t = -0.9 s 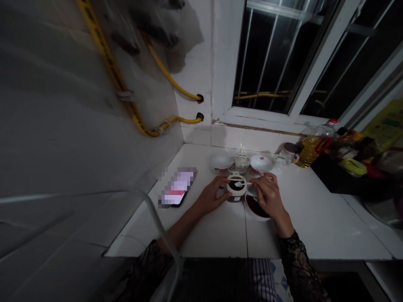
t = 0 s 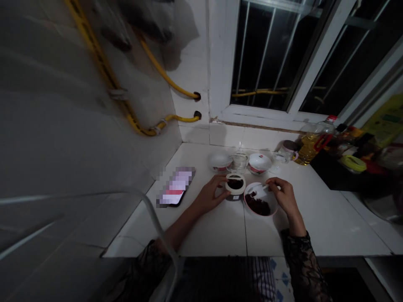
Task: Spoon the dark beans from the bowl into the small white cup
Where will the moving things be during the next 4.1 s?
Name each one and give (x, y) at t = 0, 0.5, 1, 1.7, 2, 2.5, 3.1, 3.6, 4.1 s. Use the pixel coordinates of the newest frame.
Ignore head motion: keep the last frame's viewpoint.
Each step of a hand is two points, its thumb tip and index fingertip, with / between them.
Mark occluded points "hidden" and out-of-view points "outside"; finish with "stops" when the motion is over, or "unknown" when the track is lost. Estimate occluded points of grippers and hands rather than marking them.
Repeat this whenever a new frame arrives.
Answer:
small white plastic spoon: (259, 190) (260, 186) (243, 183) (256, 192) (258, 190) (257, 192) (256, 175) (260, 177) (256, 193)
right hand: (269, 182)/(265, 185) (270, 179)/(268, 182) (256, 185)/(246, 184) (263, 186)/(257, 188) (268, 183)/(263, 185) (267, 183)/(263, 186) (269, 173)/(264, 174) (272, 178)/(265, 177) (262, 186)/(256, 189)

